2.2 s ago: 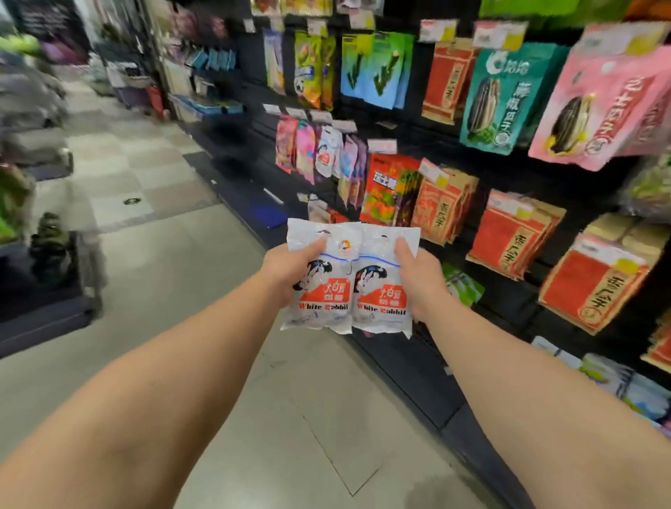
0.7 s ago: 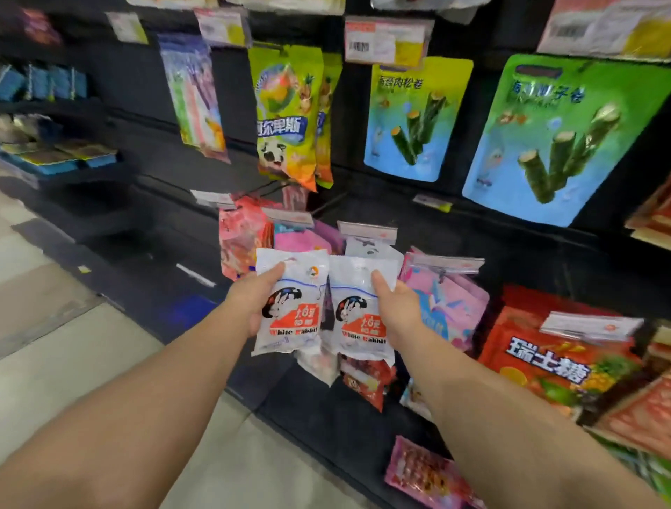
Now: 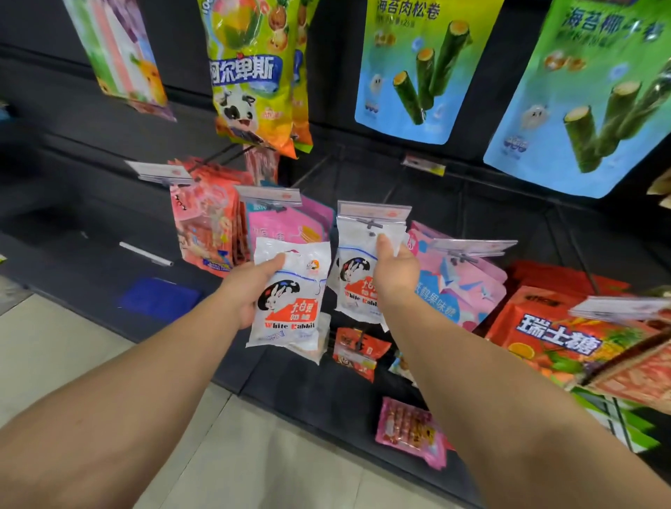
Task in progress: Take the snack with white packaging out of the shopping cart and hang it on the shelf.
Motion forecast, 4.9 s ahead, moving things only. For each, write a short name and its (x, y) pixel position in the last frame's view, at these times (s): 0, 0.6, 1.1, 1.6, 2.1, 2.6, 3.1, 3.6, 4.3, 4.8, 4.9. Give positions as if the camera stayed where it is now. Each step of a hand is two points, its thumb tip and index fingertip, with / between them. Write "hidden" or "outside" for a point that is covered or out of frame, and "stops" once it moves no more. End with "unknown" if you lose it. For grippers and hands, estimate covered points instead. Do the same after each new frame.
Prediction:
white White Rabbit candy bag: (365, 271) (371, 261) (373, 226) (373, 226) hidden hidden hidden hidden hidden hidden hidden
white White Rabbit candy bag: (289, 295) (324, 296) (356, 281) (357, 275) (363, 269) (369, 267) (358, 259) stops
left hand: (289, 256)/(287, 265) (323, 260)/(320, 270) (359, 243)/(355, 242) (356, 245)/(357, 243) (362, 231)/(360, 235) (361, 240)/(343, 243) (479, 361)/(454, 325) outside unknown
right hand: (385, 235)/(397, 245) (393, 249)/(399, 264) (378, 246)/(381, 244) (377, 249)/(375, 245) (383, 236)/(385, 237) (389, 246)/(401, 246) (511, 370)/(527, 342) outside unknown

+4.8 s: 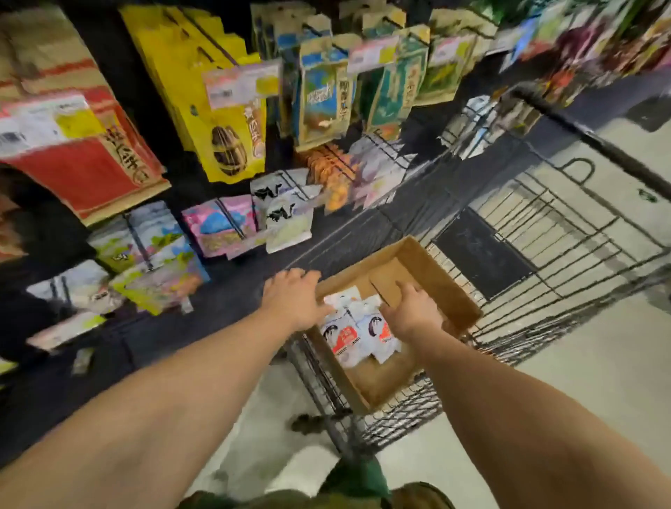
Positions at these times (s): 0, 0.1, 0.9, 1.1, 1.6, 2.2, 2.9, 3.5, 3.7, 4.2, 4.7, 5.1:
white White Rabbit candy bag: (342, 337) (342, 337) (333, 333) (349, 329) (355, 327) (358, 328) (189, 395) hidden hidden hidden hidden hidden
white White Rabbit candy bag: (377, 330) (377, 330) (377, 330) (377, 330) (374, 333) (381, 332) (248, 315) hidden hidden hidden hidden hidden
left hand: (336, 307)/(317, 273) (350, 311)/(328, 287) (339, 329)/(318, 317) (340, 323)/(321, 314) (359, 319)/(348, 318) (358, 320)/(351, 320) (174, 368)/(173, 370) unknown
right hand: (381, 301)/(400, 278) (391, 295)/(402, 274) (338, 333)/(345, 326) (352, 330)/(353, 331) (378, 303)/(381, 305) (380, 317)/(382, 317) (226, 324)/(226, 325) unknown

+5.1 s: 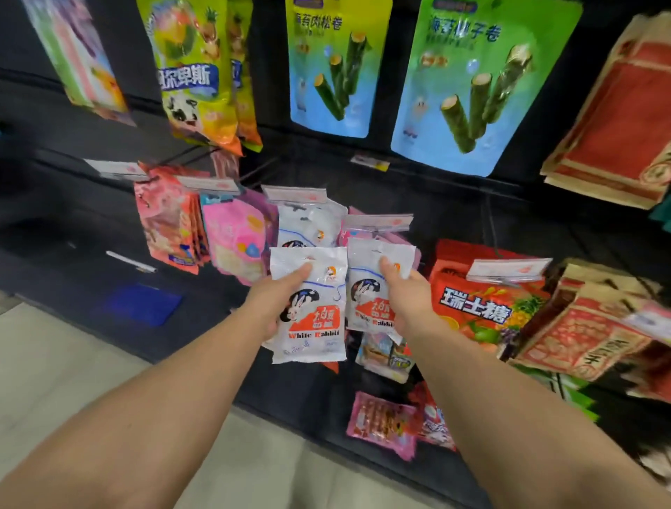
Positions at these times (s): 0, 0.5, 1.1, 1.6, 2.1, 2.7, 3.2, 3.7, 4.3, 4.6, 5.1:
white White Rabbit candy bag: (309, 304) (292, 298) (246, 285) (242, 288) (242, 292) (245, 293) (252, 286) (263, 289) (245, 296) (245, 279) (246, 268)
white White Rabbit candy bag: (375, 288) (351, 287) (308, 257) (299, 250) (301, 249) (303, 247) (300, 248) (301, 245) (305, 248) (307, 245) (305, 239)
left hand: (313, 267)/(308, 273) (301, 262)/(299, 272) (251, 251)/(254, 265) (249, 256)/(252, 270) (251, 260)/(253, 277) (253, 260)/(256, 276) (260, 257)/(262, 270) (268, 260)/(271, 273) (246, 265)/(249, 278) (252, 252)/(255, 263) (265, 246)/(267, 259)
right hand: (380, 258)/(379, 268) (352, 260)/(351, 266) (305, 228)/(322, 242) (305, 223)/(311, 236) (304, 219)/(315, 236) (322, 235)/(343, 220) (310, 222)/(322, 238) (310, 220)/(315, 227) (314, 219)/(330, 221) (322, 221)/(336, 225) (320, 222)/(322, 226)

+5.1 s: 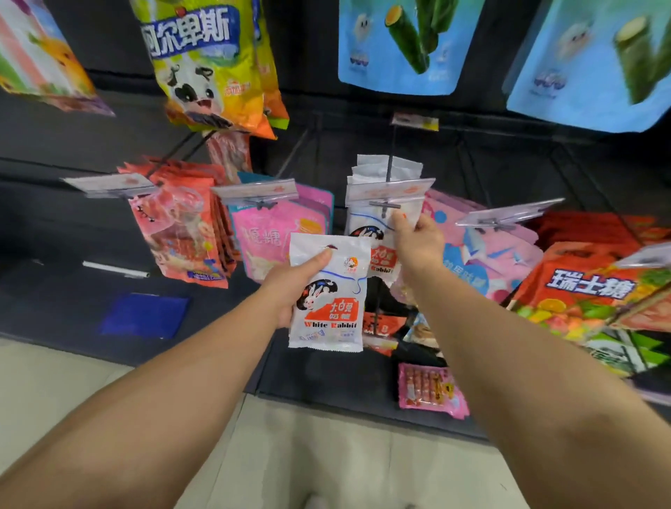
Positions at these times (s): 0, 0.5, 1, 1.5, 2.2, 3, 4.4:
white White Rabbit candy bag: (329, 293) (370, 267) (377, 258) (381, 249) (366, 236) stops
left hand: (333, 255)/(331, 267) (384, 224)/(371, 236) (379, 223)/(373, 224) (377, 211)/(354, 223) (559, 347)/(517, 309) outside outside
right hand: (394, 212)/(394, 216) (383, 222)/(387, 222) (389, 216)/(392, 215) (393, 205)/(398, 206) (599, 355)/(614, 329) unknown

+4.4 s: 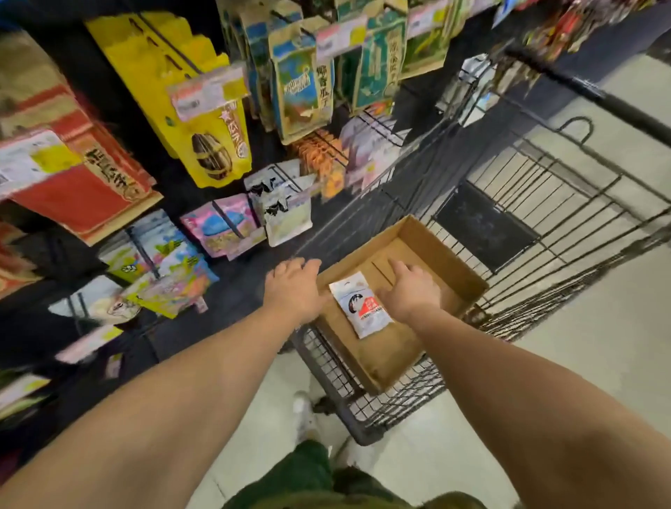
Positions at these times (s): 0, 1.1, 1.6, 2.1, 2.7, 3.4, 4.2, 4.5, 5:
white White Rabbit candy bag: (361, 304) (356, 302) (377, 295) (231, 341) hidden hidden hidden hidden hidden
left hand: (333, 292)/(316, 260) (373, 321)/(361, 323) (392, 321)/(384, 319) (273, 383)/(263, 375) unknown
right hand: (377, 285)/(392, 254) (365, 301)/(367, 287) (376, 277)/(378, 287) (210, 292)/(206, 297) unknown

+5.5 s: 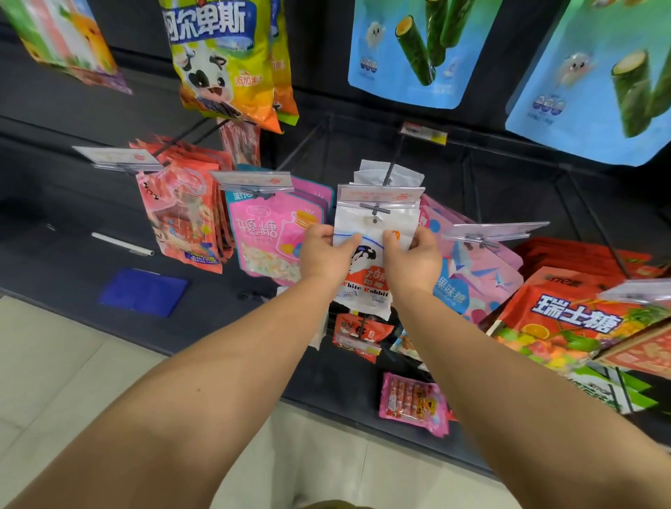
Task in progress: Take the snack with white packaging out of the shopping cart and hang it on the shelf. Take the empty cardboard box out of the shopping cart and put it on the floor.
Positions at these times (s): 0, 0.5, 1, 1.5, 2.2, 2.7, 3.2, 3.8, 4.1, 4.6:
left hand: (359, 234)/(342, 234) (355, 259)/(341, 245) (362, 286)/(364, 257) (359, 299)/(362, 252) (597, 487)/(578, 408) outside unknown
right hand: (391, 233)/(397, 235) (385, 248)/(388, 240) (431, 278)/(432, 272) (437, 304)/(461, 269) outside outside unknown

